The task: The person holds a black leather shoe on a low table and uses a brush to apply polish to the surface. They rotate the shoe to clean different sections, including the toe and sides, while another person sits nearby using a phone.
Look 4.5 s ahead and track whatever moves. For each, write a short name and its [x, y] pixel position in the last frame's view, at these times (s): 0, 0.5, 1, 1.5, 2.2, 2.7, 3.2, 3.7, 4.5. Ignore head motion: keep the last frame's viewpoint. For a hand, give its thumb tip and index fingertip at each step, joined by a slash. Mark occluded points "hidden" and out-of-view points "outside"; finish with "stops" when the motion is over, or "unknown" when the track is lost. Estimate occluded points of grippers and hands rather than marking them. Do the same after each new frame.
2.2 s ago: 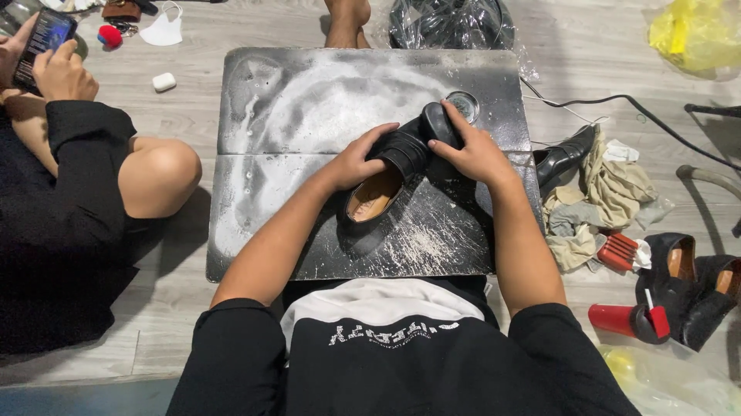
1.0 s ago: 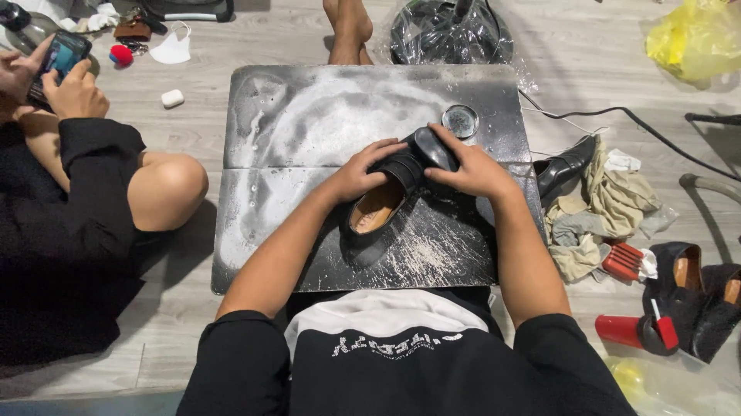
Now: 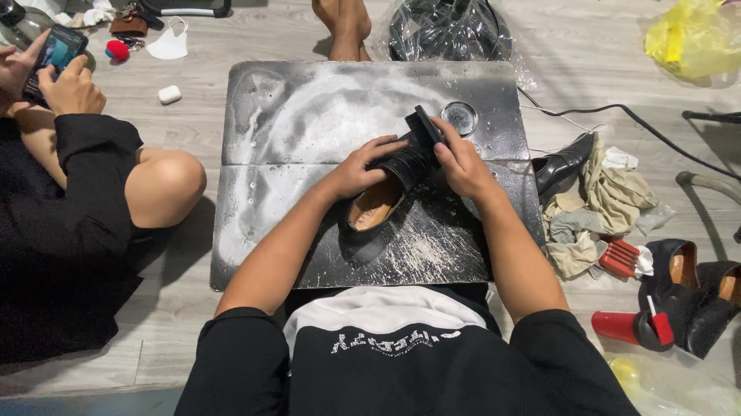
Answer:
black shoe brush: [425, 127] [416, 137] [416, 138] [416, 133] [418, 139] [423, 144] [421, 146] [417, 141] [416, 138]
right hand: [434, 148]/[426, 120] [424, 160]/[419, 125] [423, 160]/[420, 128] [423, 159]/[423, 123] [436, 145]/[424, 125] [421, 157]/[423, 126] [426, 154]/[422, 134] [433, 146]/[422, 130] [431, 147]/[423, 129]

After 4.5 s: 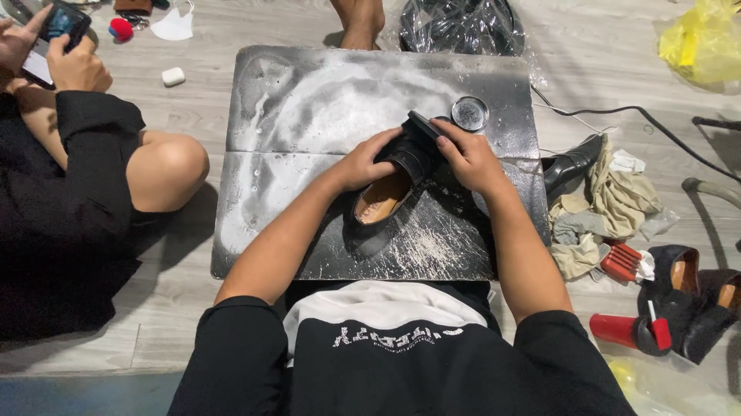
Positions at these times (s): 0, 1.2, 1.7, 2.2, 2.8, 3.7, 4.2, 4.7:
black leather shoe: [398, 172] [398, 171] [398, 171] [399, 171] [397, 174] [393, 178] [400, 171] [416, 151]
black shoe brush: [425, 131] [424, 129] [424, 130] [425, 131] [424, 145] [409, 148] [392, 128] [381, 124]
left hand: [392, 170]/[401, 132] [393, 169]/[400, 120] [392, 169]/[403, 134] [392, 168]/[406, 134] [390, 170]/[390, 111] [400, 167]/[398, 116] [395, 139]/[386, 106] [391, 139]/[382, 113]
right hand: [440, 141]/[432, 122] [438, 142]/[432, 122] [438, 142]/[432, 122] [437, 142]/[431, 122] [426, 164]/[425, 135] [409, 173]/[412, 129] [396, 198]/[410, 127] [438, 155]/[428, 118]

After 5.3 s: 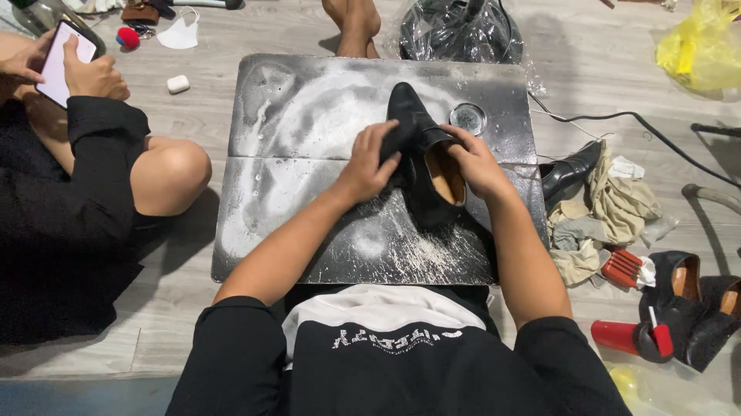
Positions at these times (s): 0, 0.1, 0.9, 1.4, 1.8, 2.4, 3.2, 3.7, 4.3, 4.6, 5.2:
black shoe brush: [396, 139] [418, 158] [429, 170] [435, 190] [424, 184] [423, 177] [415, 161] [421, 164] [427, 169] [424, 163] [389, 128]
left hand: [396, 155]/[397, 123] [415, 174]/[419, 143] [413, 174]/[437, 161] [431, 216]/[449, 188] [427, 207]/[440, 181] [428, 204]/[442, 172] [420, 186]/[431, 149] [424, 189]/[436, 153] [430, 192]/[443, 155] [430, 189]/[438, 151] [395, 140]/[395, 106]
right hand: [447, 151]/[436, 127] [448, 146]/[437, 125] [449, 154]/[436, 129] [447, 153]/[436, 128] [440, 154]/[429, 129] [444, 154]/[430, 131] [441, 154]/[426, 128] [451, 159]/[435, 129] [455, 166]/[442, 135] [453, 150]/[441, 121] [440, 157]/[427, 129]

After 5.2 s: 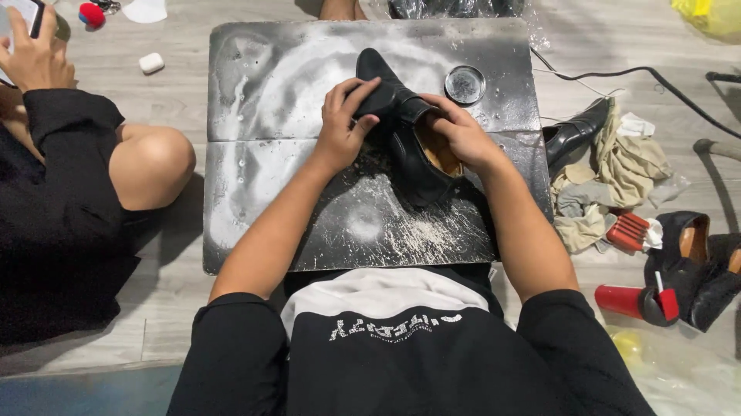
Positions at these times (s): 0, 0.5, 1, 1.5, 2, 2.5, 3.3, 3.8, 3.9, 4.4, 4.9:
black leather shoe: [408, 125] [410, 126] [407, 118] [409, 123] [412, 117] [412, 116] [404, 123] [394, 120] [394, 120] [386, 137] [371, 145]
black shoe brush: [373, 102] [378, 110] [414, 156] [368, 103] [413, 148] [399, 131] [348, 83] [398, 129] [400, 125] [417, 106] [408, 122]
left hand: [380, 115]/[379, 76] [386, 127]/[381, 91] [423, 180]/[423, 133] [380, 112]/[367, 78] [422, 177]/[426, 132] [404, 156]/[408, 113] [354, 96]/[343, 64] [409, 150]/[398, 108] [412, 153]/[388, 94] [371, 138]/[369, 74] [352, 142]/[374, 79]
right hand: [431, 131]/[415, 100] [437, 127]/[418, 101] [438, 130]/[420, 98] [438, 130]/[420, 97] [442, 128]/[423, 99] [442, 125]/[428, 95] [436, 126]/[416, 98] [403, 154]/[410, 107] [405, 149]/[415, 101] [433, 125]/[437, 98] [421, 147]/[406, 103]

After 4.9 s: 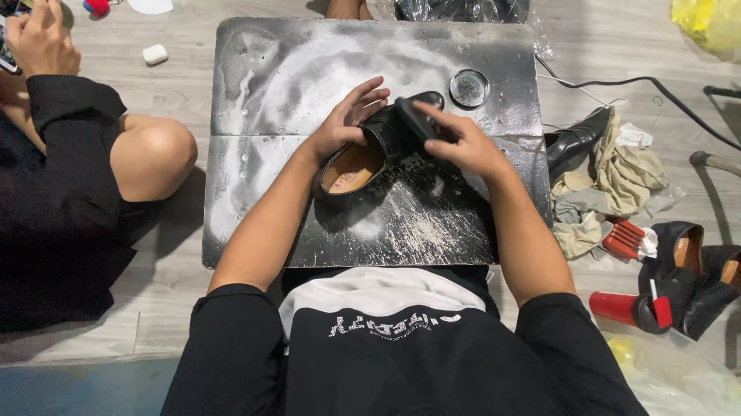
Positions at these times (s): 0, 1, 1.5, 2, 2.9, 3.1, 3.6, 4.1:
black leather shoe: [377, 144] [380, 143] [379, 130] [384, 122] [373, 121] stops
black shoe brush: [416, 122] [435, 115] [449, 100] [450, 96] [395, 153] [410, 138] [412, 135] [408, 141]
left hand: [358, 141]/[382, 79] [368, 145]/[382, 81] [356, 130]/[373, 84] [372, 129]/[383, 90] [371, 111]/[375, 86] [375, 110]/[379, 86] [375, 118]/[380, 89] [375, 122]/[380, 89]
right hand: [428, 148]/[414, 104] [433, 145]/[438, 91] [433, 129]/[460, 67] [439, 122]/[470, 59] [402, 186]/[391, 122] [407, 173]/[402, 107] [404, 165]/[405, 108] [408, 169]/[403, 116]

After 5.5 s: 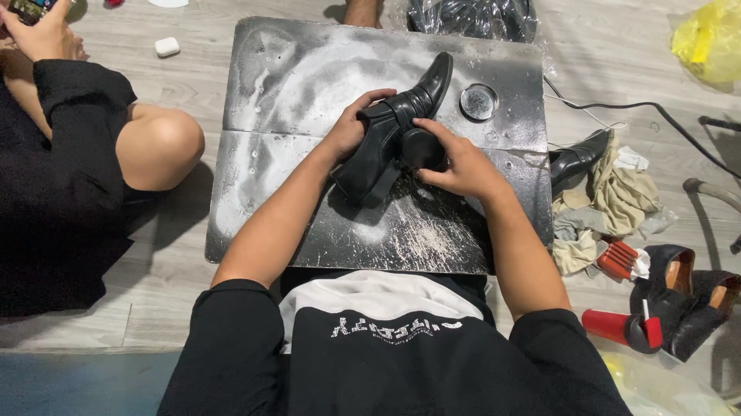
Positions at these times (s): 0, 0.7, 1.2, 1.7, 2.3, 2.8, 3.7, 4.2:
black leather shoe: [389, 127] [389, 127] [390, 124] [396, 128] [400, 131] [408, 124] [389, 110] [395, 122]
black shoe brush: [421, 149] [425, 133] [396, 156] [439, 110] [442, 112] [446, 117] [426, 141] [462, 111]
left hand: [390, 123]/[396, 93] [391, 118]/[400, 94] [385, 120]/[402, 93] [386, 125]/[401, 92] [383, 140]/[409, 98] [406, 141]/[416, 109] [375, 111]/[389, 86] [390, 174]/[398, 93]
right hand: [422, 176]/[417, 122] [414, 164]/[425, 109] [393, 188]/[392, 129] [434, 135]/[449, 91] [434, 137]/[449, 93] [431, 140]/[456, 83] [439, 167]/[424, 111] [462, 119]/[472, 79]

